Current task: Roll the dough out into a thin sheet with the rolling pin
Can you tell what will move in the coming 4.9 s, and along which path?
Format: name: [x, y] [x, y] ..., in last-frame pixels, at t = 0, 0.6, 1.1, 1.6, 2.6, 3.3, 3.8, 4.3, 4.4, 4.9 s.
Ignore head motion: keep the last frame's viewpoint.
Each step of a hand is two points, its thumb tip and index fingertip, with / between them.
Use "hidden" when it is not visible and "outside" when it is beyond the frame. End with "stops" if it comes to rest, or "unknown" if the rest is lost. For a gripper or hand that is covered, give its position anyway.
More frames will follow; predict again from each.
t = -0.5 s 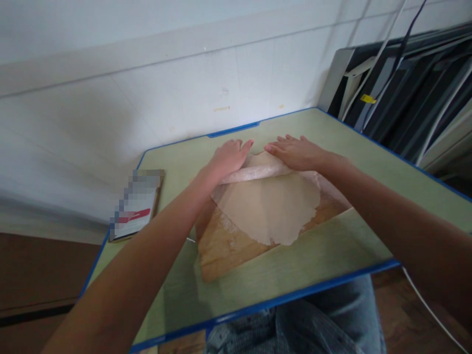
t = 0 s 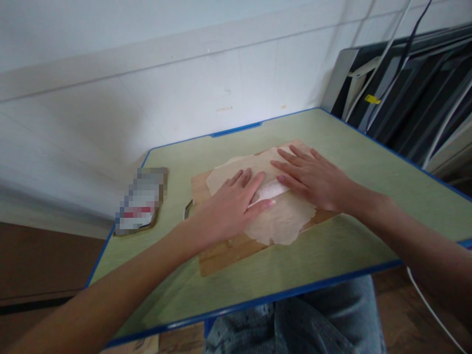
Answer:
wooden rolling pin: [267, 192] [251, 182] [269, 199] [253, 184] [254, 182] [255, 179] [262, 191] [258, 186] [262, 192] [260, 182]
left hand: [272, 200]/[264, 175] [243, 160]/[244, 171] [277, 217]/[262, 187] [241, 167]/[239, 169] [245, 166]/[238, 162] [245, 161]/[242, 164] [257, 192]/[252, 176] [251, 176]/[242, 171] [255, 192]/[248, 177] [255, 188]/[250, 178]
right hand: [280, 178]/[271, 164] [261, 160]/[258, 152] [285, 182]/[274, 163] [266, 160]/[259, 152] [265, 161]/[260, 154] [259, 157]/[258, 148] [272, 178]/[265, 164] [266, 178]/[264, 168] [270, 193]/[267, 173] [273, 181]/[265, 173]

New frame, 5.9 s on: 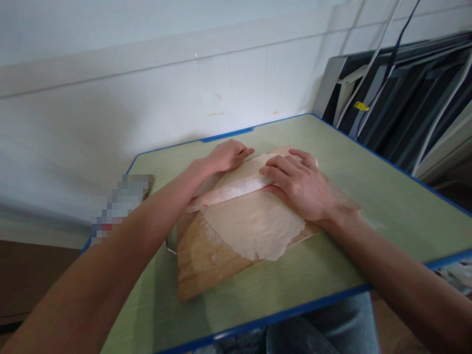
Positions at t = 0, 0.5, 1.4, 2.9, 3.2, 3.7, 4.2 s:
wooden rolling pin: [247, 185] [249, 184] [267, 178] [266, 198] [271, 197] [273, 195] [270, 193]
left hand: [254, 151]/[241, 165] [261, 152]/[243, 163] [249, 161]/[250, 164] [250, 165]/[252, 150] [259, 163]/[254, 150] [262, 161]/[253, 147] [263, 153]/[251, 145]
right hand: [264, 184]/[259, 176] [265, 182]/[261, 175] [279, 175]/[281, 176] [273, 240]/[282, 194] [275, 231]/[286, 193] [276, 227]/[288, 193] [282, 211]/[292, 183]

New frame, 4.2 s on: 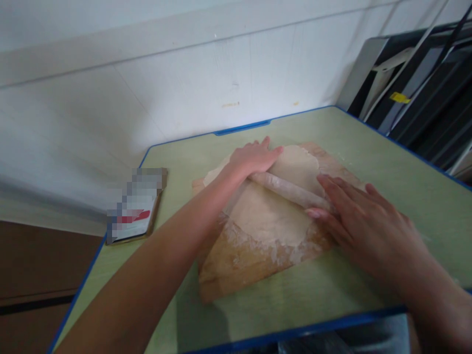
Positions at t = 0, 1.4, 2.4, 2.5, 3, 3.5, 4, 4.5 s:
wooden rolling pin: [291, 192] [287, 204] [294, 182] [295, 184] [293, 191] [292, 199] [290, 207] [293, 223]
left hand: [284, 148]/[269, 138] [273, 165]/[266, 156] [290, 142]/[283, 143] [290, 144]/[282, 143] [292, 149]/[279, 154] [290, 158]/[276, 157] [283, 170]/[272, 158] [269, 186]/[266, 170]
right hand: [311, 214]/[318, 182] [299, 240]/[312, 200] [315, 203]/[318, 177] [314, 206]/[319, 178] [309, 219]/[318, 184] [299, 235]/[317, 192] [286, 260]/[314, 207] [274, 289]/[310, 227]

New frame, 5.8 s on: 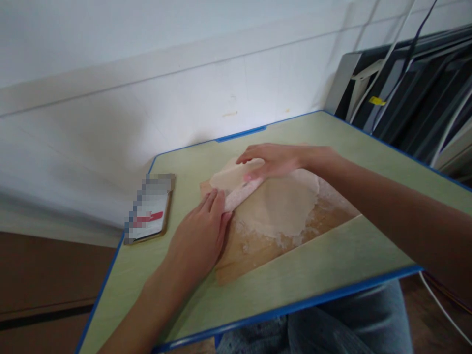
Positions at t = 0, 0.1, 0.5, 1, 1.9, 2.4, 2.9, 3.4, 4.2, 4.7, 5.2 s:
wooden rolling pin: [240, 193] [241, 192] [244, 199] [256, 210] [268, 220] [253, 205] [253, 219] [251, 220] [255, 207] [256, 203] [257, 198]
sheet of dough: [270, 193] [270, 193] [270, 193] [270, 193] [270, 193] [270, 193] [270, 193] [264, 184] [265, 188] [265, 186] [267, 183]
left hand: [226, 212]/[225, 195] [227, 213]/[224, 195] [244, 228]/[228, 201] [284, 265]/[243, 215] [322, 291]/[274, 234] [276, 258]/[236, 212] [227, 175]/[220, 173] [229, 162]/[214, 175] [225, 161]/[206, 146] [224, 154]/[218, 151] [233, 166]/[237, 160]
right hand: [241, 181]/[235, 166] [228, 168]/[228, 160] [230, 175]/[228, 164] [252, 178]/[246, 171] [272, 181]/[261, 177] [245, 170]/[244, 174] [269, 217]/[263, 199] [268, 216]/[262, 200] [272, 207]/[270, 191] [277, 201]/[276, 187] [280, 196]/[278, 183]

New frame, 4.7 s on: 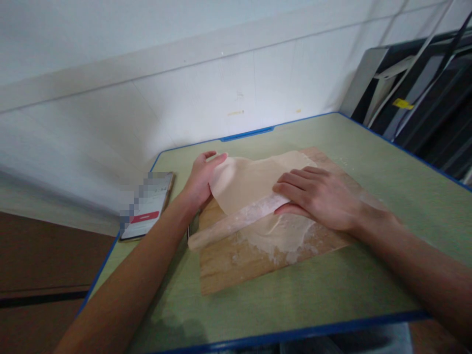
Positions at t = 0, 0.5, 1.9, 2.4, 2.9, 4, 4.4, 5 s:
wooden rolling pin: [254, 211] [256, 207] [255, 217] [256, 213] [262, 199] [280, 215] [288, 231] [286, 215]
sheet of dough: [265, 194] [268, 192] [270, 193] [272, 182] [265, 192] [268, 198] stops
left hand: [226, 155]/[220, 151] [232, 169]/[239, 163] [247, 175]/[243, 168] [245, 126]/[262, 137] [210, 154]/[212, 142] [265, 215]/[263, 187] [274, 255]/[264, 210] [264, 206]/[260, 185]
right hand: [277, 213]/[278, 195] [280, 208]/[280, 191] [276, 217]/[279, 200] [284, 212]/[284, 188] [284, 201]/[287, 184] [305, 222]/[304, 190] [318, 272]/[318, 218] [302, 233]/[310, 192]

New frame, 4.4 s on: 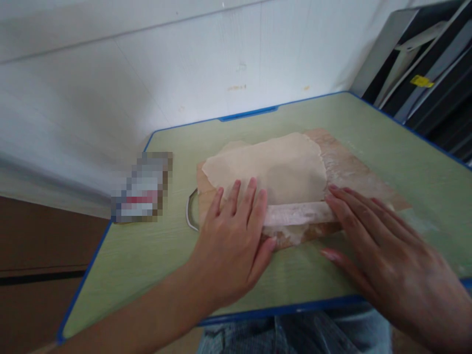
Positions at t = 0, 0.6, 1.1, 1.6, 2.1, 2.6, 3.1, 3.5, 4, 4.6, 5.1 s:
wooden rolling pin: [291, 213] [289, 197] [293, 212] [296, 228] [268, 201] [279, 208] [269, 192] [287, 216] [276, 193] [289, 220] [298, 207]
left hand: [276, 237]/[266, 193] [267, 187]/[261, 168] [273, 218]/[257, 184] [291, 259]/[252, 202] [255, 230]/[234, 196] [305, 283]/[257, 226] [275, 227]/[245, 188] [298, 267]/[250, 202] [277, 222]/[251, 184] [284, 240]/[257, 190] [293, 168]/[289, 155]
right hand: [321, 253]/[324, 200] [306, 215]/[315, 174] [315, 242]/[324, 191] [324, 273]/[339, 213] [282, 185]/[274, 158] [294, 176]/[281, 160] [282, 160]/[275, 151] [330, 212]/[318, 182] [289, 169]/[279, 163] [328, 245]/[324, 208] [308, 252]/[318, 208]

